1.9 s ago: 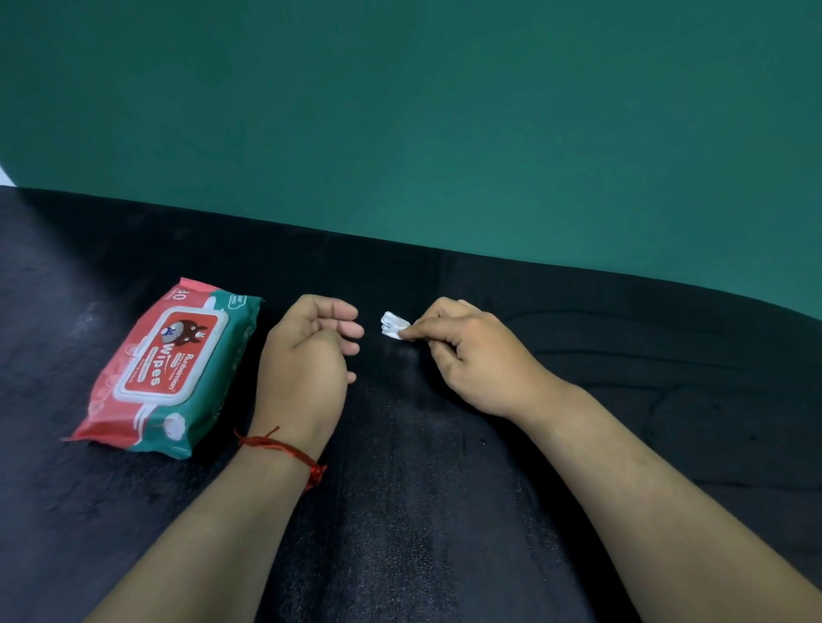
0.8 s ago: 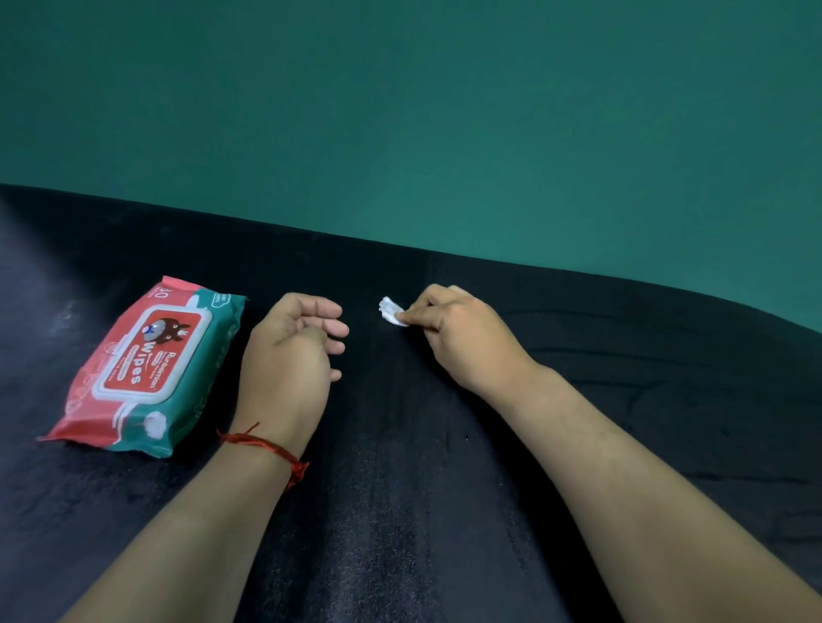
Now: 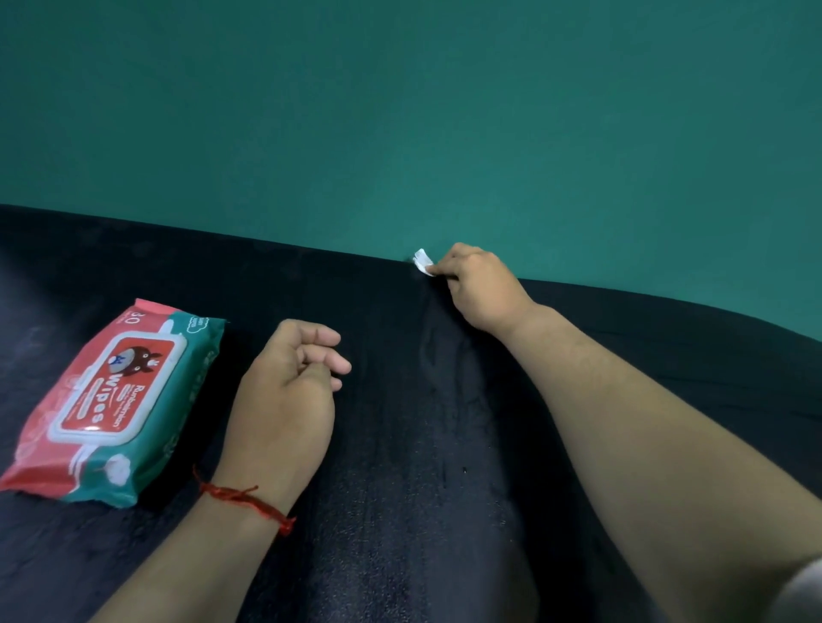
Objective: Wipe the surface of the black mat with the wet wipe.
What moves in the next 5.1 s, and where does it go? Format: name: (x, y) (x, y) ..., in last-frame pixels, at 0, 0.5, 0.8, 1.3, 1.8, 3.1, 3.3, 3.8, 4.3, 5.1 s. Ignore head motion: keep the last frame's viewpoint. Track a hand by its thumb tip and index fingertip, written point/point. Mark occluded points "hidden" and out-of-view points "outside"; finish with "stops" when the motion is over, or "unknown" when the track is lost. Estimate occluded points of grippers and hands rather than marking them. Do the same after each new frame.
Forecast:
white wet wipe: (424, 262) (417, 305) (416, 327) (417, 381) (414, 418) outside outside outside outside outside
left hand: (309, 373)/(338, 343) (307, 378)/(336, 341) (306, 377)/(335, 340) (307, 377)/(334, 339) (305, 375)/(334, 340) (342, 615)/(423, 601) outside outside outside outside
right hand: (460, 275)/(431, 268) (468, 323)/(424, 313) (475, 348)/(423, 337) (479, 411)/(420, 391) (467, 460)/(414, 425) outside outside outside (573, 601)/(554, 606) (577, 594)/(548, 601)

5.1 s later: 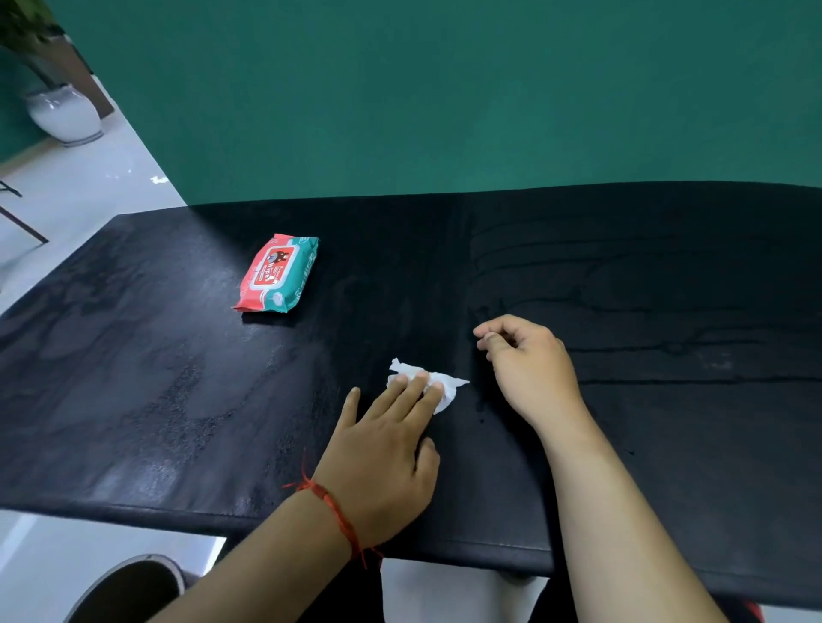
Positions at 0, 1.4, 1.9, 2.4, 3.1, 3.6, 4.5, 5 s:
white wet wipe: (426, 384) (430, 396) (416, 471) (434, 426) (408, 505) (391, 530) (468, 509) (463, 471)
left hand: (429, 434)/(441, 372) (448, 442)/(451, 383) (411, 527)/(430, 458) (443, 480)/(450, 413) (405, 584)/(421, 500) (378, 614)/(395, 521) (502, 601)/(470, 507) (494, 552)/(474, 468)
right hand: (496, 334)/(476, 334) (486, 334)/(471, 336) (484, 336)/(471, 338) (483, 336)/(470, 338) (482, 337)/(469, 339) (485, 337)/(469, 339) (511, 324)/(488, 322) (501, 327)/(482, 328)

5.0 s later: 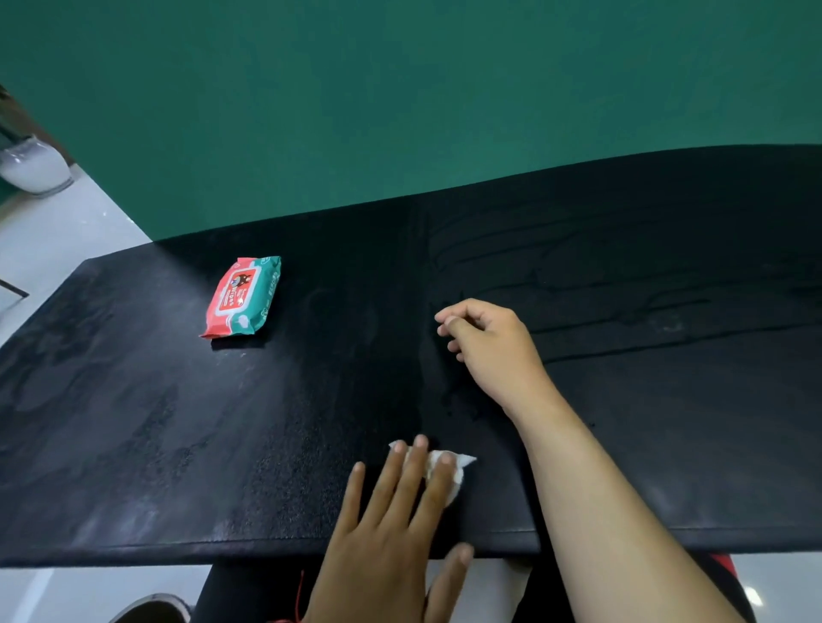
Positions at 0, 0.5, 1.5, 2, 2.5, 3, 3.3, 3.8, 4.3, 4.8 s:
white wet wipe: (433, 466) (428, 424) (440, 380) (440, 360) (455, 349) (454, 335) (443, 314) (455, 298) (453, 290) (450, 282)
left hand: (468, 541)/(445, 461) (460, 481)/(443, 406) (477, 432)/(458, 364) (471, 405)/(456, 345) (486, 394)/(471, 335) (474, 376)/(468, 323) (464, 345)/(455, 300) (474, 326)/(465, 286) (469, 319)/(465, 282) (463, 308)/(463, 274)
right hand: (455, 320)/(437, 324) (453, 318)/(437, 321) (455, 316)/(438, 318) (497, 271)/(479, 270) (488, 235)/(478, 233) (490, 231)/(479, 228) (485, 233)/(476, 231) stops

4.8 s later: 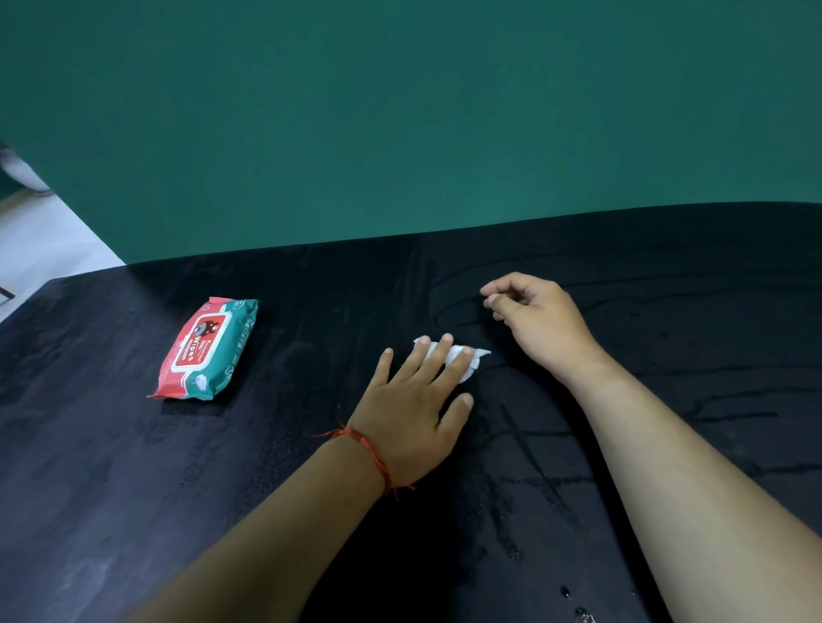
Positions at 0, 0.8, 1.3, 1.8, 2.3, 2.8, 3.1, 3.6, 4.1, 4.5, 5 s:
white wet wipe: (451, 356) (447, 317) (450, 308) (453, 301) (455, 288) (459, 280) (458, 282) (444, 268) (465, 259) (448, 243) (459, 235)
left hand: (465, 393)/(467, 344) (463, 345)/(460, 306) (462, 332)/(463, 297) (462, 324)/(466, 289) (461, 310)/(465, 278) (454, 300)/(467, 269) (445, 287)/(449, 256) (460, 288)/(450, 260) (475, 278)/(474, 254) (462, 256)/(454, 237) (472, 244)/(467, 228)

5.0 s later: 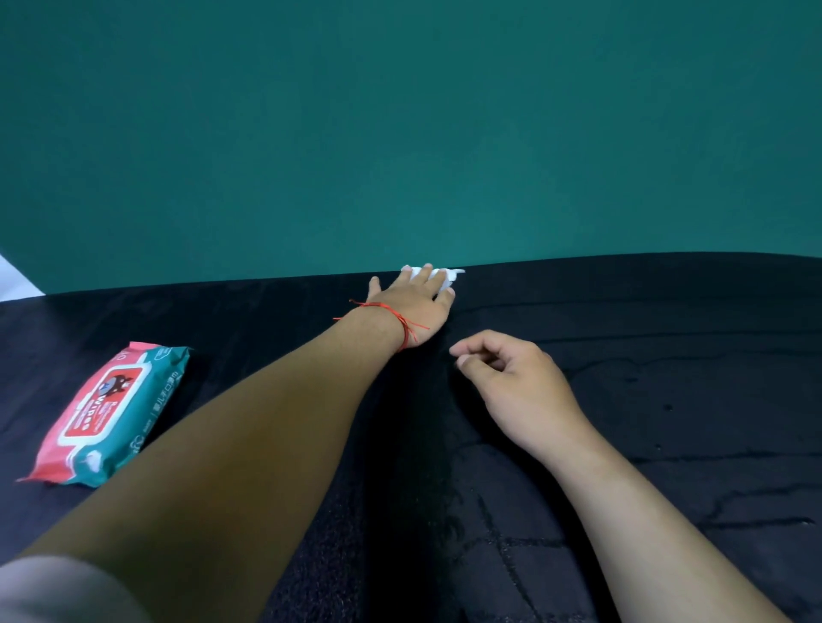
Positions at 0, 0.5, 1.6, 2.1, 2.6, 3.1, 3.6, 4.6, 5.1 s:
white wet wipe: (433, 276) (384, 314) (363, 324) (399, 284) (449, 272) (461, 281) (456, 293) (440, 321) (433, 340)
left hand: (447, 287)/(442, 268) (396, 338)/(395, 308) (375, 350)/(369, 313) (412, 303)/(406, 278) (462, 289)/(457, 267) (469, 300)/(472, 276) (462, 315)/(468, 287) (448, 343)/(451, 307) (434, 366)/(440, 324)
right hand: (466, 355)/(453, 354) (463, 356)/(450, 356) (467, 356)/(454, 357) (482, 357)/(458, 355) (502, 361)/(466, 347) (509, 363)/(474, 341) (509, 364)/(476, 338) (535, 369)/(527, 360) (536, 371)/(529, 360)

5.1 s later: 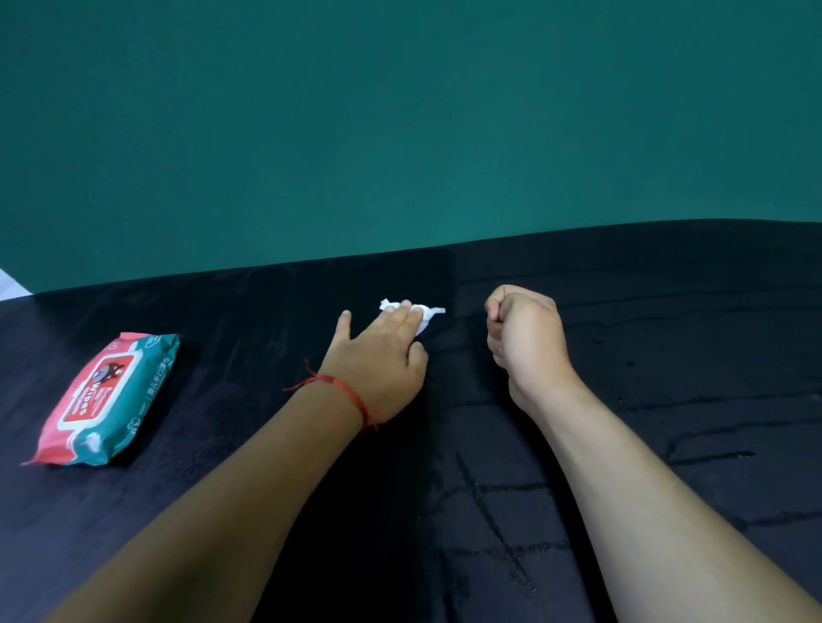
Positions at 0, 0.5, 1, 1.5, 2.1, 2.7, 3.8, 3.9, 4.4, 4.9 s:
white wet wipe: (412, 315) (426, 341) (441, 374) (452, 371) (452, 400) (465, 455) (480, 556) (467, 591) (484, 622) outside
left hand: (414, 338)/(419, 299) (418, 369)/(430, 324) (436, 419)/(450, 361) (454, 420)/(463, 361) (452, 457)/(464, 387) (457, 532)/(476, 444) outside/(488, 541) outside/(473, 583) outside/(495, 609) outside/(511, 621)
right hand: (507, 336)/(499, 325) (510, 335)/(499, 324) (508, 335)/(498, 322) (505, 336)/(496, 322) (504, 334)/(494, 323) (503, 335)/(493, 324) (498, 345)/(488, 336) (495, 347)/(484, 342) (489, 359)/(476, 358) (488, 365)/(477, 359)

